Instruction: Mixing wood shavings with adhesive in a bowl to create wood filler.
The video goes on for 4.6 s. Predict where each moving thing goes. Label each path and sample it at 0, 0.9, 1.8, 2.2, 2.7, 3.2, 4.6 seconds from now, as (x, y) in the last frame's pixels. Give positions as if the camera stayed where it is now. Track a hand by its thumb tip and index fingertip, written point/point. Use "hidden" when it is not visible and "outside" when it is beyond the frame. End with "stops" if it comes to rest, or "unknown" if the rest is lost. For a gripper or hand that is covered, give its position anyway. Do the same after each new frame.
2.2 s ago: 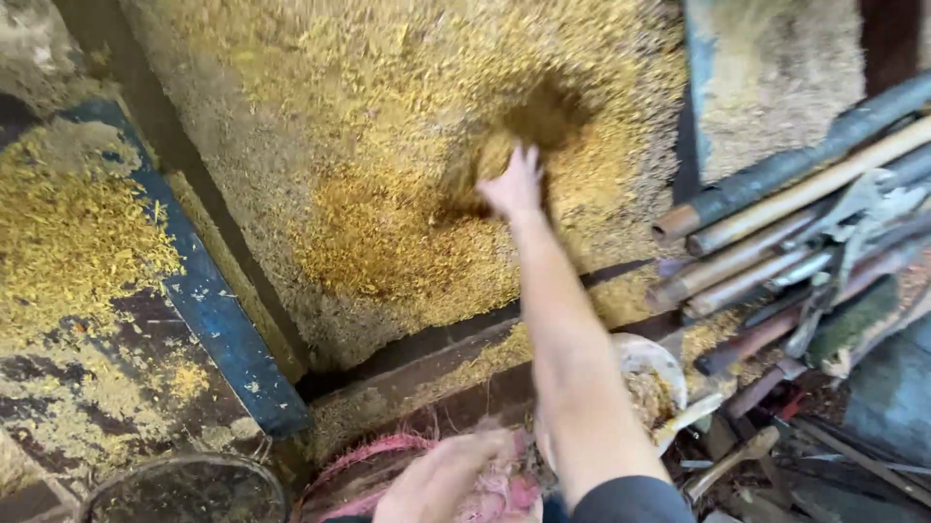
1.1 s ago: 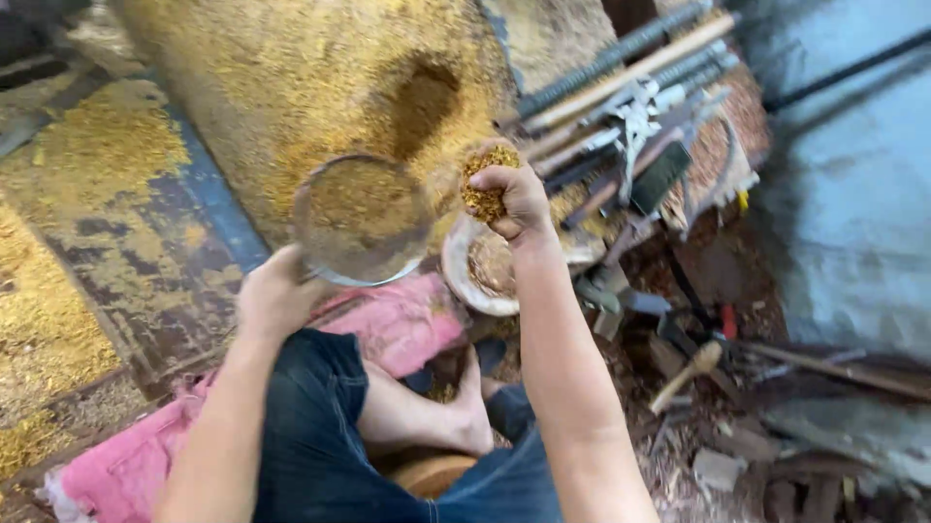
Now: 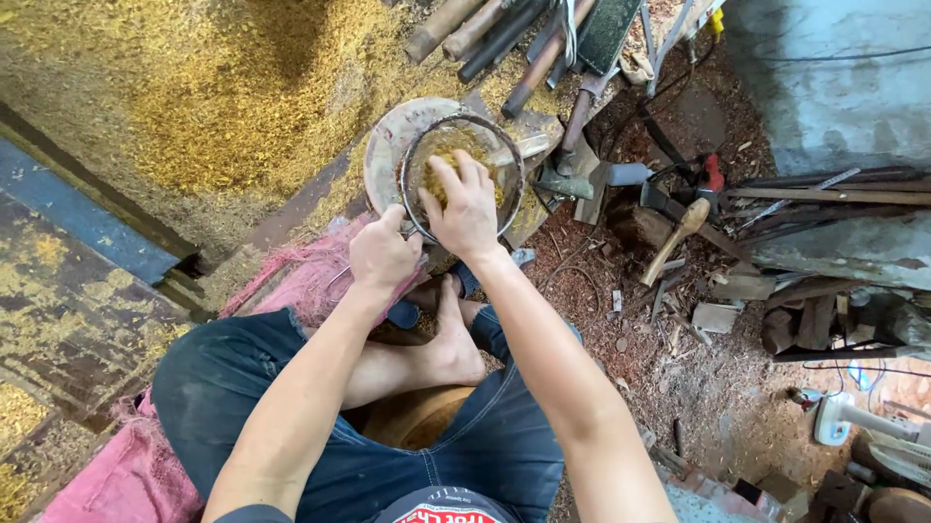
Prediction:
round metal mesh sieve: (463, 182) (432, 164) (454, 187) (444, 183) (441, 174) (446, 182) (441, 182)
handful of yellow wood shavings: (458, 171) (438, 171) (446, 186) stops
left hand: (417, 232)/(405, 218) (389, 228)/(380, 212) (394, 232)/(389, 219) (392, 234)/(386, 216) (395, 235)/(390, 221) (395, 238)/(388, 219) (388, 234)/(388, 220)
right hand: (423, 191)/(442, 153) (555, 297)/(579, 282) (541, 317)/(551, 313) (541, 318)/(550, 316) stops

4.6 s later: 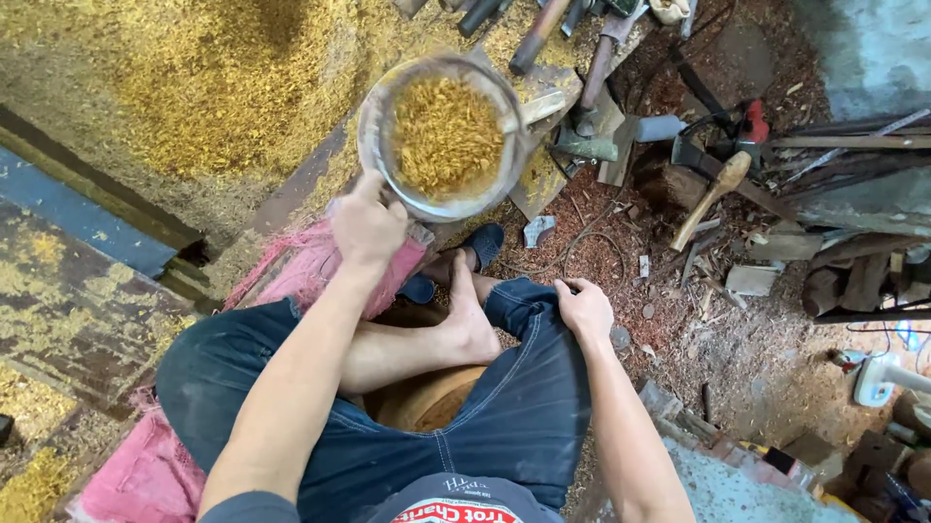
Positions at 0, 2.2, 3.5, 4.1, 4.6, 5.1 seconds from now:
round metal mesh sieve: (444, 138) hidden (445, 127) (449, 147) (428, 120) (442, 140)
handful of yellow wood shavings: hidden (233, 24) (440, 123) (438, 144) (437, 129) (434, 134)
right hand: (556, 281)/(564, 282) (218, 21)/(222, 5) (601, 197)/(592, 192) (574, 282)/(576, 277) stops

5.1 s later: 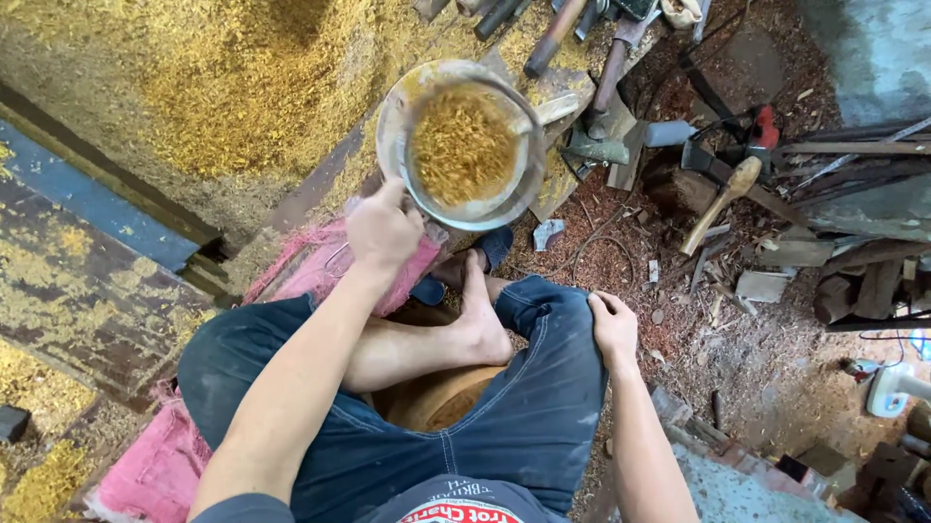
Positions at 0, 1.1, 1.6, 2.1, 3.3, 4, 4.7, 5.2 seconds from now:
round metal mesh sieve: (470, 153) hidden hidden (26, 450) (473, 139) (443, 131) (468, 149) (432, 129)
handful of yellow wood shavings: hidden hidden hidden (285, 89) (465, 129) (455, 149) (458, 149) (440, 148)
right hand: (593, 296)/(596, 291) (526, 206)/(532, 187) (271, 70)/(271, 6) (273, 91)/(281, 77) (547, 103)/(539, 109) (595, 290)/(598, 285) stops

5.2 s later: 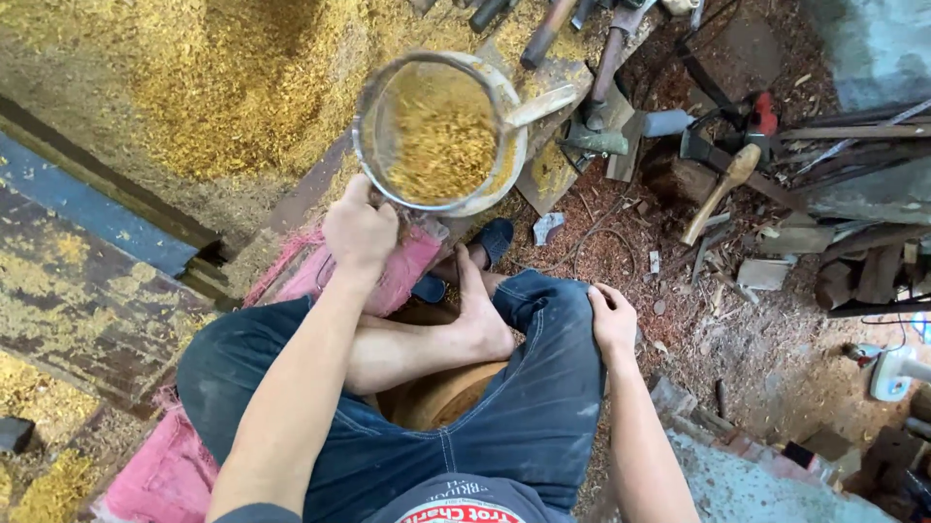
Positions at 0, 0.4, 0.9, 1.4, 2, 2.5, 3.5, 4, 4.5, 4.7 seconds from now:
round metal mesh sieve: (432, 132) (439, 133) (455, 131) (256, 297) (65, 456) (9, 251) (461, 156) (477, 172) (457, 158) (470, 172)
handful of yellow wood shavings: (441, 151) (446, 146) (457, 139) hidden hidden hidden hidden hidden hidden hidden
handful of yellow wood shavings: hidden hidden hidden hidden (287, 145) (307, 114) (463, 166) (474, 177) (460, 169) (465, 172)
right hand: (592, 290)/(596, 285) (593, 290)/(598, 284) (597, 289)/(602, 283) (325, 89)/(325, 62) (276, 178)/(279, 129) (284, 102)/(268, 76) (517, 143)/(517, 131) (624, 307)/(628, 306) (616, 325)/(603, 328) (616, 326)/(604, 327)

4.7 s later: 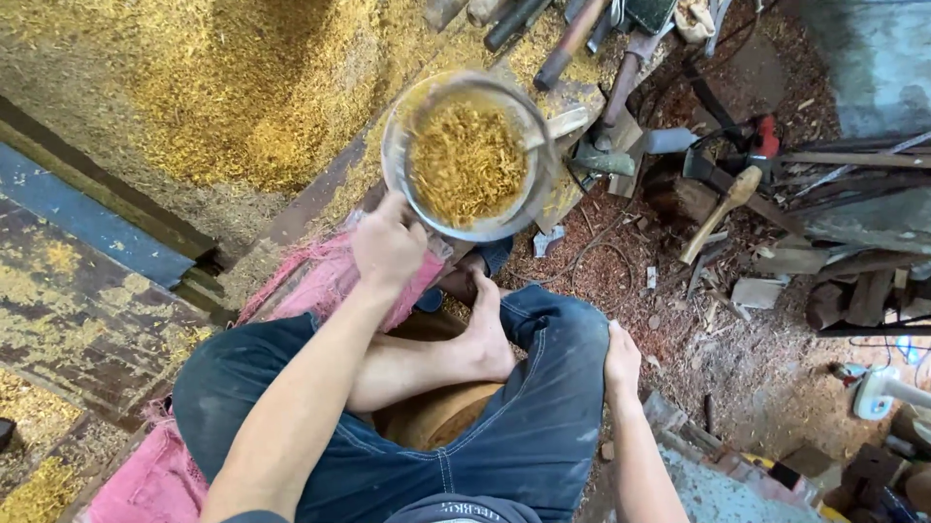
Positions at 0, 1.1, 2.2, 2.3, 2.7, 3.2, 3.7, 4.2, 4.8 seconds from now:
round metal mesh sieve: (471, 160) (454, 150) (475, 167) (462, 148) (464, 156) (44, 159) (30, 413) (46, 450) outside
handful of yellow wood shavings: (467, 160) (465, 172) (471, 174) (465, 158) (462, 164) (38, 174) hidden hidden hidden
handful of yellow wood shavings: hidden hidden hidden hidden hidden hidden hidden (286, 144) (314, 119)
left hand: (408, 217)/(407, 200) (404, 220)/(402, 206) (411, 224)/(406, 205) (407, 217)/(402, 199) (409, 214)/(405, 199) (205, 200)/(193, 189) (94, 450)/(86, 444) (132, 482)/(122, 473) (36, 333)/(21, 331)
right hand: (615, 322)/(602, 323) (618, 323)/(607, 325) (618, 322)/(607, 324) (619, 321)/(607, 324) (617, 320)/(604, 324) (615, 291)/(623, 283) (262, 61)/(272, 21) (278, 180)/(268, 147) (299, 109)/(288, 87)

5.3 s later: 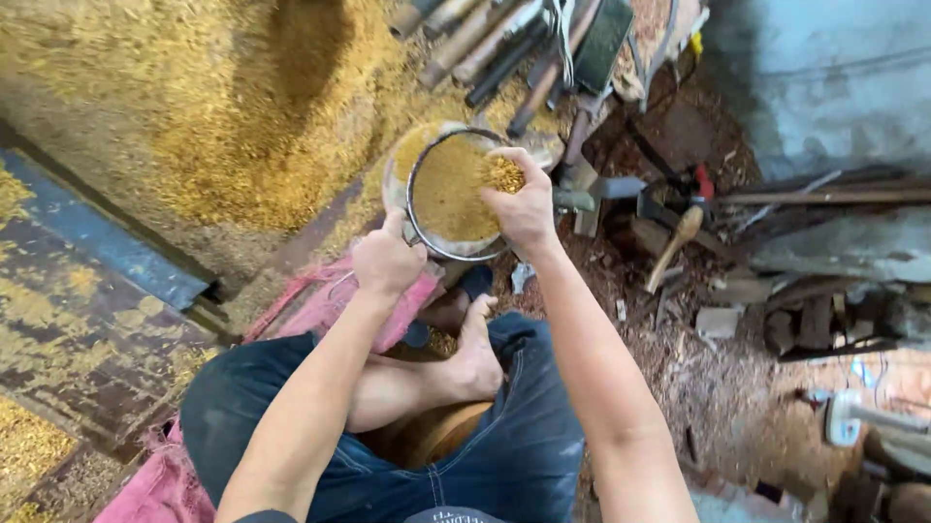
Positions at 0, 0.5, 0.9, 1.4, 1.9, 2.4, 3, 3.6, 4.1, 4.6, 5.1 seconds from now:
round metal mesh sieve: (465, 195) (469, 195) (448, 185) (470, 203) (451, 196) (467, 206) (454, 196) (465, 205) (426, 171) outside (2, 477)
handful of yellow wood shavings: (502, 176) (462, 192) (454, 192) (466, 204) (457, 208) (460, 205) (457, 207) (463, 218) (425, 186) hidden hidden
left hand: (420, 245)/(405, 217) (414, 238)/(405, 207) (402, 230)/(397, 216) (409, 247)/(403, 218) (409, 247)/(405, 227) (410, 255)/(403, 227) (404, 245)/(397, 220) (405, 248)/(404, 224) (374, 223)/(369, 220) outside (79, 485)/(55, 489)
right hand: (480, 188)/(488, 160) (551, 167)/(537, 179) (623, 294)/(625, 307) (591, 342)/(591, 339) (590, 344)/(590, 341) (591, 345)/(590, 341) (591, 344)/(592, 341) (591, 344)/(590, 339) (593, 343)/(593, 339) (385, 124)/(393, 92) (275, 235)/(266, 176)

